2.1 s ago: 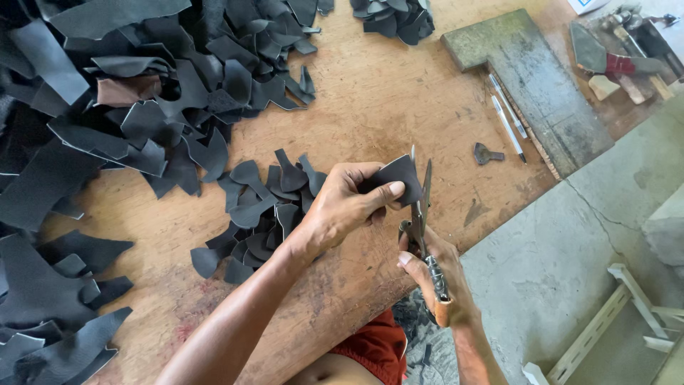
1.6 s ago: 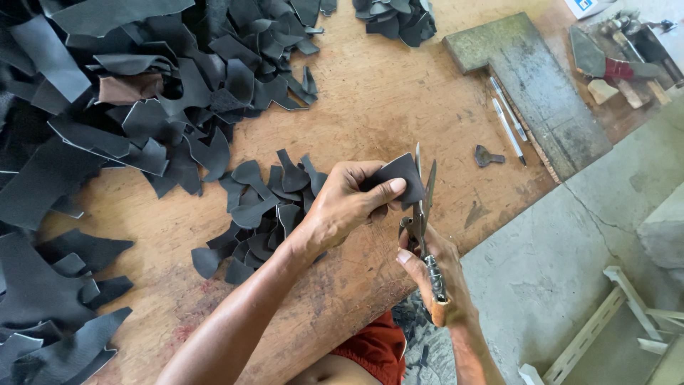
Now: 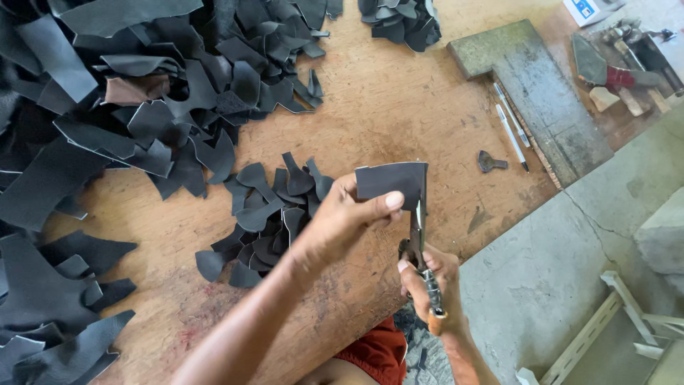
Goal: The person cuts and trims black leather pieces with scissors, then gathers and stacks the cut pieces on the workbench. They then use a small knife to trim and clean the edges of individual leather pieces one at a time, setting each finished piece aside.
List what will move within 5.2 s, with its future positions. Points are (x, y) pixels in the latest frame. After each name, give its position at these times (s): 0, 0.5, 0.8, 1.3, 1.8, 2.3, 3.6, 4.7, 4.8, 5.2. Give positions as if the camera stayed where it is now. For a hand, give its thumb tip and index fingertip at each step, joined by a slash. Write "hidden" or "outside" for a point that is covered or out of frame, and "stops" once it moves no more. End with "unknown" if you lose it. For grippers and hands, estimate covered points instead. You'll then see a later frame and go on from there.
metal scissors with wrapped handles: (420, 248) (414, 233) (416, 234) (419, 247) (423, 240) (418, 235) (425, 238) (419, 235) (420, 235) (426, 240)
black leather piece with squared end: (391, 184) (392, 185) (389, 185) (391, 194) (407, 194) (412, 170) (422, 170) (427, 178) (427, 179) (425, 189)
left hand: (396, 200)/(399, 195) (398, 184)/(406, 184) (398, 183)/(405, 178) (398, 195)/(405, 187) (416, 211)/(414, 219) (404, 185)/(408, 189) (410, 188)/(415, 184) (408, 187)/(416, 181) (409, 187)/(416, 186) (410, 193)/(412, 192)
right hand: (402, 263)/(406, 275) (398, 249)/(397, 254) (405, 255)/(406, 264) (410, 265)/(409, 275) (404, 252)/(397, 247) (397, 252)/(395, 252) (408, 254)/(408, 260) (399, 246)/(397, 253) (402, 252)/(394, 224) (413, 259)/(412, 263)

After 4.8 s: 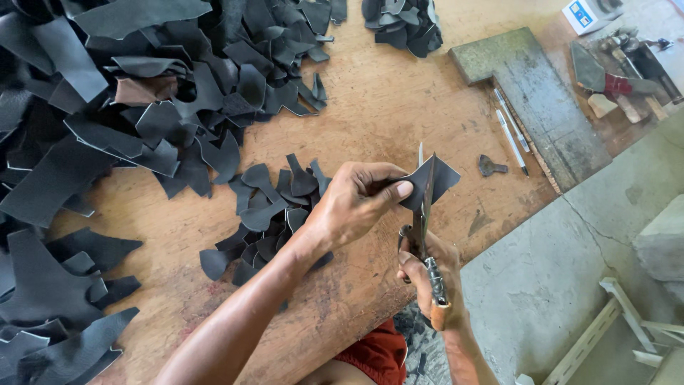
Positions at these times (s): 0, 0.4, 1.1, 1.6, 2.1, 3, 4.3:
metal scissors with wrapped handles: (421, 237) (426, 243) (431, 240) (430, 243) (425, 247) (410, 267) (411, 191)
black leather piece with squared end: (429, 182) (427, 191) (433, 197) (430, 196) (426, 201) (409, 229) hidden
left hand: (411, 189)/(418, 188) (412, 195)/(414, 195) (417, 194)/(412, 193) (413, 195)/(409, 195) (408, 201)/(407, 202) (409, 217)/(411, 227) (470, 338)/(486, 314)
right hand: (403, 254)/(396, 226) (414, 261)/(412, 266) (413, 258)/(413, 260) (412, 258)/(404, 252) (407, 263)/(400, 260) (395, 281)/(392, 293) (412, 215)/(425, 211)

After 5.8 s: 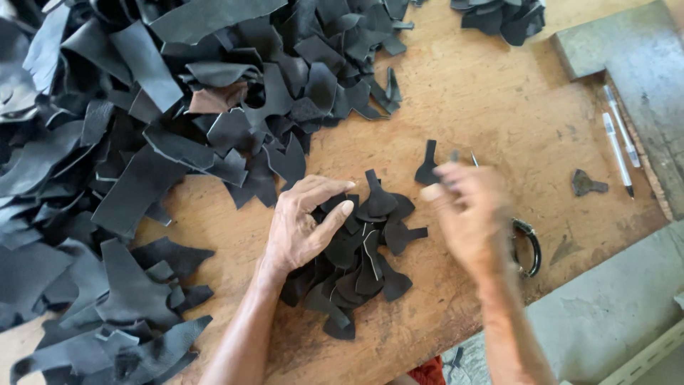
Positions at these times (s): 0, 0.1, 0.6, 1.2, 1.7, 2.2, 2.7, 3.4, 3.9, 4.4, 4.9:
paddle-shaped black leather cutout: (400, 205) (398, 205) (426, 179) (435, 146) (435, 146) (435, 146) (435, 146) (435, 146) (435, 146) (435, 146) hidden
paddle-shaped black leather cutout: (400, 235) (400, 235) (400, 235) (400, 235) (400, 235) (400, 235) (409, 187) hidden hidden hidden hidden
paddle-shaped black leather cutout: (378, 200) (378, 200) (378, 200) (378, 200) (378, 200) (378, 200) (378, 200) (388, 211) (419, 182) stops
paddle-shaped black leather cutout: hidden hidden hidden hidden hidden hidden hidden (377, 237) (377, 237) (377, 237) (408, 223)
left hand: (350, 205)/(348, 187) (350, 206)/(347, 186) (351, 205)/(350, 187) (352, 201)/(350, 185) (349, 202)/(349, 187) (343, 198)/(344, 184) (336, 194)/(340, 182) stops
right hand: (425, 193)/(441, 173) (393, 207)/(409, 185) (435, 189)/(438, 177) (466, 165)/(477, 149) (421, 224)/(435, 206) (410, 222)/(422, 208) (410, 194)/(402, 165) (395, 211)/(399, 200) (444, 180)/(452, 175) (384, 249)/(391, 202) (399, 234)/(405, 216)

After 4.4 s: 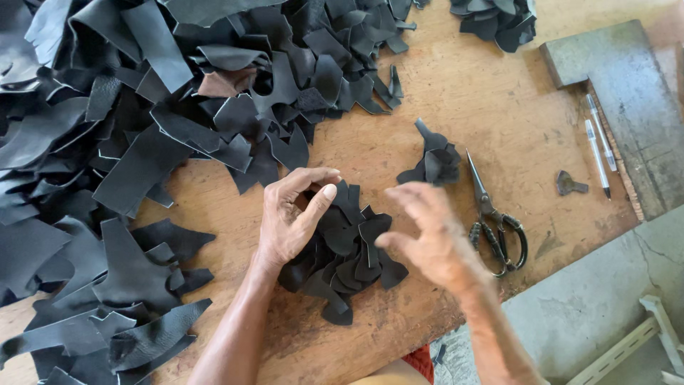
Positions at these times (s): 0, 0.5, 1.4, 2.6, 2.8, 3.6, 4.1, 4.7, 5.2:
paddle-shaped black leather cutout: (373, 230) (402, 218) (431, 163) (431, 163) hidden hidden hidden hidden hidden
paddle-shaped black leather cutout: hidden hidden hidden (361, 202) (416, 177) (412, 149) (412, 149) (412, 149) hidden
paddle-shaped black leather cutout: hidden hidden hidden hidden hidden (354, 210) (396, 204) (443, 200) hidden
paddle-shaped black leather cutout: hidden hidden hidden hidden hidden hidden (358, 180) (376, 180) (376, 180)
left hand: (333, 188)/(335, 175) (334, 188)/(336, 176) (329, 179)/(332, 166) (324, 181)/(328, 161) (316, 177)/(320, 159) (319, 186)/(326, 162) (323, 181)/(325, 162) (352, 204)/(360, 181) (347, 198)/(352, 179)
right hand: (379, 242)/(387, 196) (393, 228)/(399, 211) (351, 235)/(367, 214) (376, 198)/(379, 189) (432, 168)/(438, 161) (353, 217)/(351, 195) (401, 195)/(408, 186) (446, 189)/(454, 176) (394, 242)/(397, 207)

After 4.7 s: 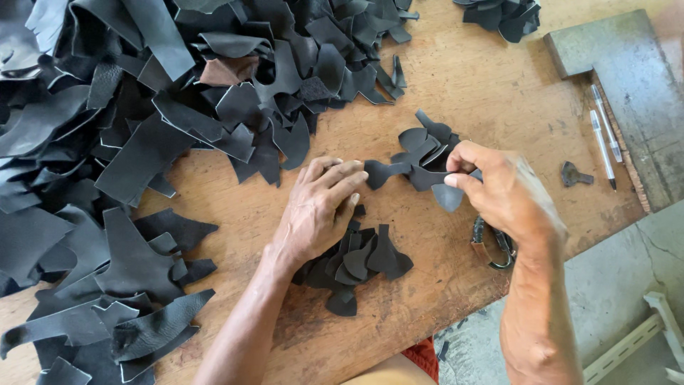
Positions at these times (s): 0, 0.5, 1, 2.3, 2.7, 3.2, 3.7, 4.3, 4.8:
paddle-shaped black leather cutout: hidden hidden (359, 258) (356, 254) (400, 217) (437, 165) hidden hidden hidden
paddle-shaped black leather cutout: hidden hidden hidden hidden (371, 259) (376, 257) (439, 161) hidden hidden
paddle-shaped black leather cutout: hidden hidden hidden hidden (338, 213) (338, 213) (338, 213) (337, 214) (379, 212)
left hand: (354, 196)/(362, 174) (350, 191)/(355, 171) (339, 178)/(342, 162) (311, 184)/(313, 172) (315, 183)/(315, 173) (317, 185)/(318, 173) (309, 178)/(310, 166) stops
right hand: (449, 181)/(457, 168) (397, 235)/(400, 200) (424, 190)/(439, 167) (351, 267)/(348, 231) (412, 210)/(413, 195) (369, 279)/(381, 243) (427, 187)/(443, 152) (347, 228)/(323, 193) (375, 212)/(375, 199)

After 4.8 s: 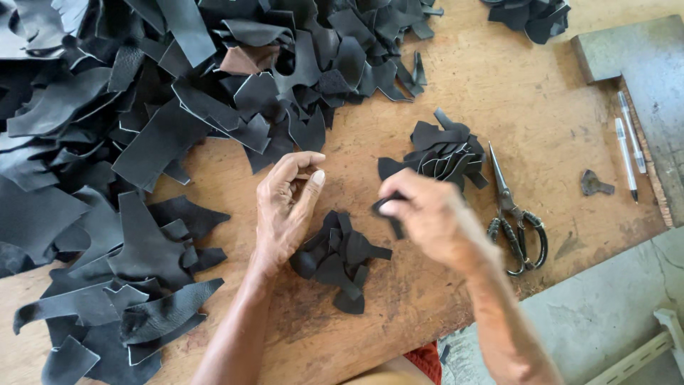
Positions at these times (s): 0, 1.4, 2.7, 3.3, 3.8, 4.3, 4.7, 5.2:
stack of black leather cutouts: (441, 156) (441, 156) (441, 156) (454, 147) (500, 51) (511, 52) (525, 53) (525, 53)
left hand: (320, 175)/(320, 160) (326, 173)/(324, 159) (367, 224)/(365, 172) (466, 205)/(474, 136) (529, 91)/(531, 23) unknown
right hand: (385, 210)/(386, 197) (377, 246)/(375, 228) (456, 204)/(477, 171) (489, 212)/(510, 193) (459, 213)/(477, 193) (469, 203)/(481, 193) (377, 272)/(386, 237) (360, 280)/(370, 253)

